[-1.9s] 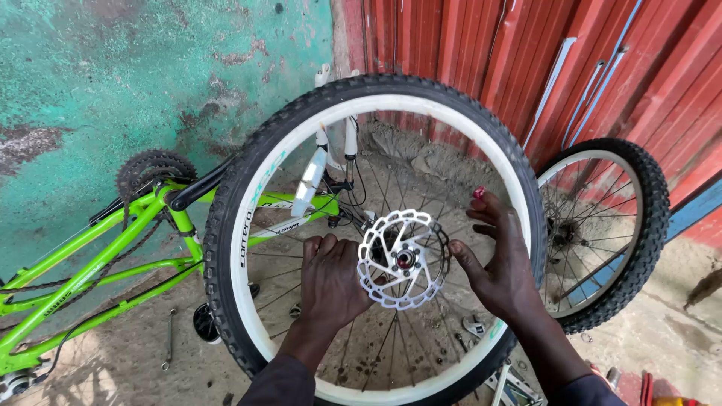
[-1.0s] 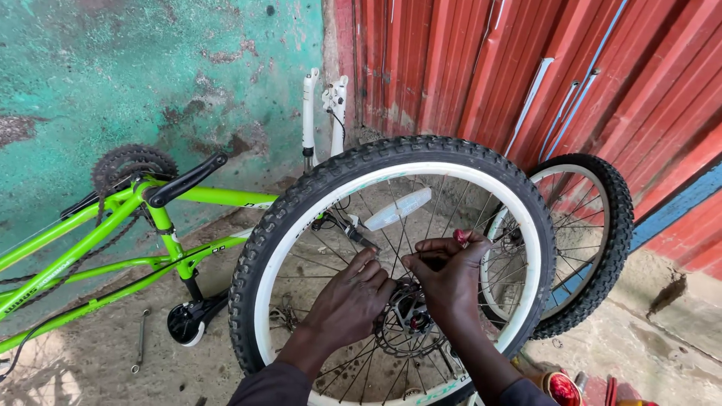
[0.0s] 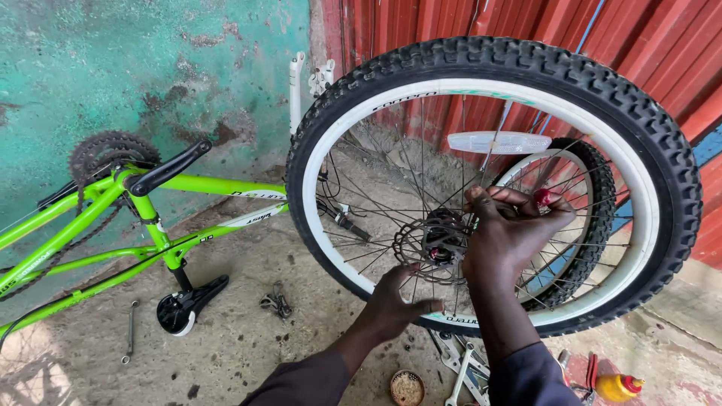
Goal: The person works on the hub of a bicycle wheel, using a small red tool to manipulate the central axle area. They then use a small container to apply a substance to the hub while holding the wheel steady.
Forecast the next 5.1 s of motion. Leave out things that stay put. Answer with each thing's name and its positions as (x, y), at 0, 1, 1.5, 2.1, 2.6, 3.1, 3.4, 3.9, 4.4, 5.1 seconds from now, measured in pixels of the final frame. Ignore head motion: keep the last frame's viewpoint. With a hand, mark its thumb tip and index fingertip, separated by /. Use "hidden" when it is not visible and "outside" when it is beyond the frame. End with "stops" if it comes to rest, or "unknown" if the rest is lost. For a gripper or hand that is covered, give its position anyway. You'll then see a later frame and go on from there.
white-rimmed bicycle wheel with brake disc: (474, 209) (426, 216) (379, 229) (375, 243) (374, 242) (376, 243) (376, 240) (376, 244) (373, 244) (395, 267)
left hand: (442, 308)/(417, 266) (419, 280)/(378, 265) (389, 256)/(357, 247) (379, 277)/(353, 252) (382, 276)/(356, 256) (379, 281)/(357, 259) (379, 276)/(357, 260) (381, 279)/(359, 261) (369, 280)/(351, 261) (375, 305)/(373, 268)
right hand: (481, 192)/(538, 198) (501, 196)/(504, 214) (424, 238)/(433, 222) (414, 263)/(408, 242) (425, 271)/(408, 252) (434, 262)/(414, 249) (431, 260)/(412, 244) (424, 265)/(407, 251) (445, 234)/(459, 202) (419, 240)/(485, 186)

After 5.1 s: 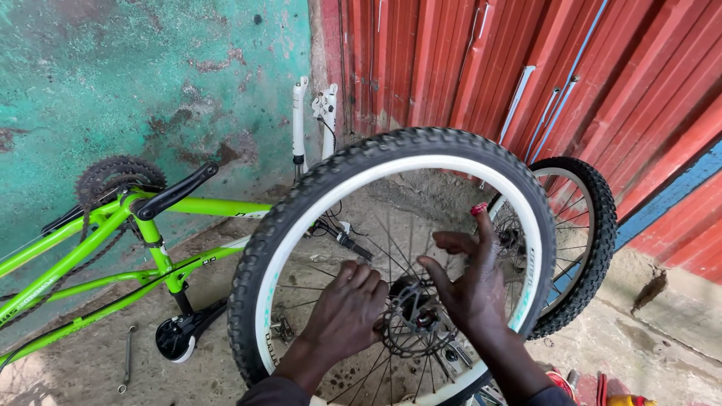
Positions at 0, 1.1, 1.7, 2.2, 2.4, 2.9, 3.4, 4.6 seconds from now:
white-rimmed bicycle wheel with brake disc: (397, 288) (445, 248) (439, 254) (424, 255) (419, 254) (383, 255) (373, 270) (374, 278)
left hand: (378, 326)/(375, 289) (407, 321)/(402, 321) (426, 339)/(379, 309) (408, 334)/(382, 310) (408, 322)/(377, 309) (388, 313)/(352, 309) (383, 302)/(335, 315) (387, 315)/(342, 313)
right hand: (420, 261)/(481, 209) (456, 224)/(523, 194) (470, 229)/(523, 208) (457, 230)/(517, 211) (453, 231)/(516, 206) (457, 244)/(460, 223) (427, 276)/(410, 254) (423, 278)/(406, 270)

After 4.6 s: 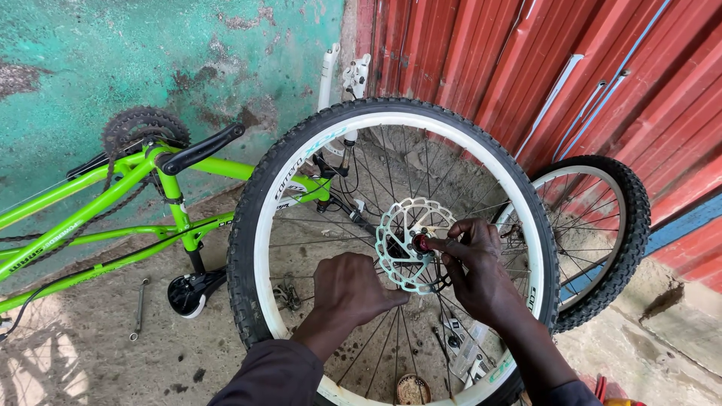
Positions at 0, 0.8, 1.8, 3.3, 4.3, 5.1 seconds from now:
white-rimmed bicycle wheel with brake disc: (397, 254) (398, 254) (394, 258) (396, 259) (383, 197) (361, 195)
left hand: (407, 291)/(361, 285) (407, 293)/(362, 286) (403, 296)/(362, 294) (418, 290)/(358, 289) (361, 232)/(400, 262) (362, 222)/(413, 271)
right hand: (447, 259)/(430, 249) (446, 264)/(427, 243) (431, 269)/(416, 254) (426, 267)/(411, 234) (522, 222)/(536, 194) (427, 242)/(481, 196)

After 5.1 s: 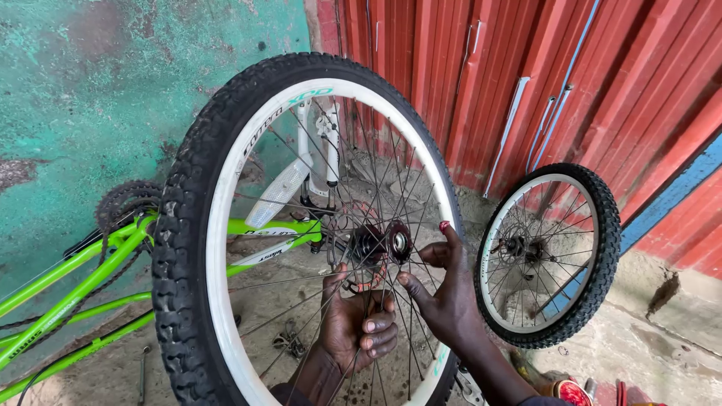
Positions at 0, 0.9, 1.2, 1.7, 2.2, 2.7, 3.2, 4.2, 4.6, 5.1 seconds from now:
white-rimmed bicycle wheel with brake disc: (333, 242) (393, 275) (397, 263) (409, 266) (385, 283) (360, 274) stops
left hand: (339, 267)/(389, 308) (80, 303)/(96, 293) (383, 314)/(348, 281) (389, 317)/(371, 316) (388, 309)/(369, 318) (390, 309)/(367, 313) (386, 308)/(367, 312) (383, 304)/(368, 311) (377, 300)/(368, 313) (374, 303)/(367, 313)
right hand: (401, 278)/(445, 226) (402, 285)/(444, 253) (396, 295)/(424, 267) (397, 302)/(418, 277) (399, 313)/(412, 259) (400, 301)/(389, 277) (397, 305)/(385, 279) (385, 303)/(387, 279) (375, 305)/(385, 279) (374, 299)/(384, 284)

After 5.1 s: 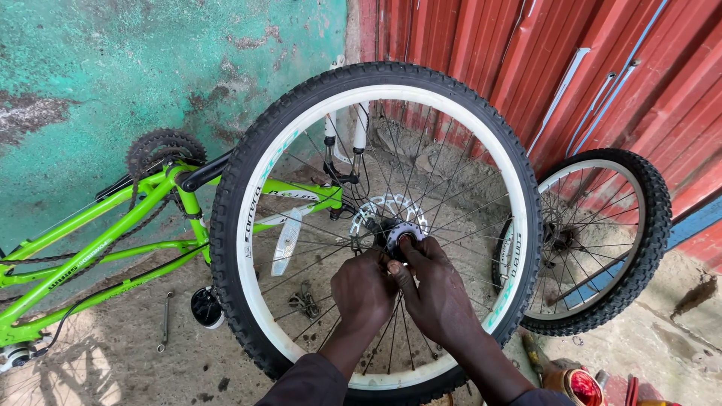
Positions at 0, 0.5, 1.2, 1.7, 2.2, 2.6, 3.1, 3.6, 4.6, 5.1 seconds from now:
white-rimmed bicycle wheel with brake disc: (381, 235) (379, 234) (396, 260) (430, 268) (404, 253) (383, 252) (381, 266) (381, 269) (386, 279) (390, 278)
left hand: (391, 268)/(382, 277) (404, 270)/(381, 274) (385, 304)/(367, 279) (413, 288)/(393, 318) (407, 275)/(376, 267) (397, 272)/(378, 264) (393, 285)/(374, 271) (396, 285)/(379, 274) (398, 300)/(388, 283) (402, 296)/(390, 283)
right hand: (394, 263)/(404, 249) (422, 256)/(421, 227) (429, 310)/(446, 265) (420, 288)/(440, 257) (409, 299)/(432, 254) (431, 284)/(419, 247) (430, 291)/(406, 262) (429, 284)/(405, 266) (435, 298)/(427, 300) (441, 282)/(428, 283)

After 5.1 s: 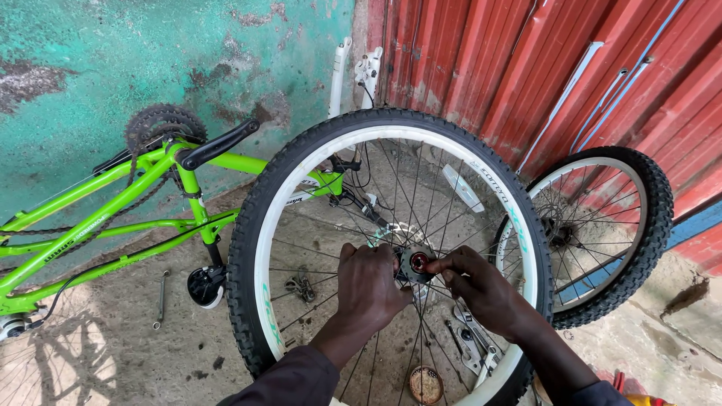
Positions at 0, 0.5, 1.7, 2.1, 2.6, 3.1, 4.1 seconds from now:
right hand: (444, 273)/(431, 273) (436, 279)/(427, 274) (479, 250)/(434, 265) (495, 248)/(434, 265) (471, 260)/(441, 263) (446, 285)/(428, 266) (431, 291)/(421, 274)

